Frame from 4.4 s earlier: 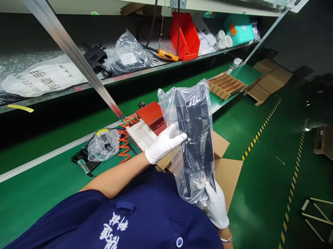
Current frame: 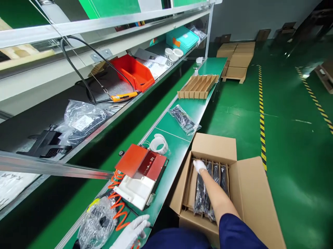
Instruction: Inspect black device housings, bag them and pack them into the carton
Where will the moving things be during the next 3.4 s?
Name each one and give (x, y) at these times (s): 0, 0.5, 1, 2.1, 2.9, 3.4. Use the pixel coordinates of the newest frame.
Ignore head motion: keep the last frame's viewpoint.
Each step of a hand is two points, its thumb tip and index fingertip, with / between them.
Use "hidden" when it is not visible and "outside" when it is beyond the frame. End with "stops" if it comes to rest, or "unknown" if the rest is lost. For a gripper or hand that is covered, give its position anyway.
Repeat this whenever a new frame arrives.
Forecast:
black housing in clear bag: (184, 120) (183, 125) (183, 130) (174, 195) (174, 193) (180, 197)

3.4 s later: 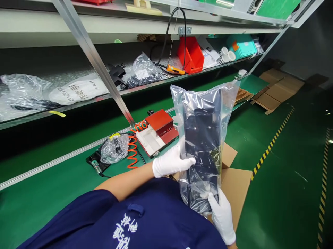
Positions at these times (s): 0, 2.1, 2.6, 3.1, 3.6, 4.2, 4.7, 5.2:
black housing in clear bag: (202, 149) (177, 152) (191, 157) (202, 160) (187, 162) stops
right hand: (207, 191)/(205, 188) (203, 203)/(210, 201) unknown

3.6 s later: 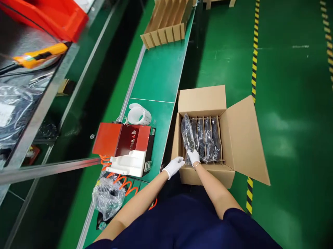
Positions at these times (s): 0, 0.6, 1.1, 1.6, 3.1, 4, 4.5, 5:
left hand: (185, 161)/(185, 158) (188, 154)/(185, 149) (194, 161)/(194, 155) (194, 164)/(193, 160) (189, 137)/(186, 134) (187, 140)/(184, 137) unknown

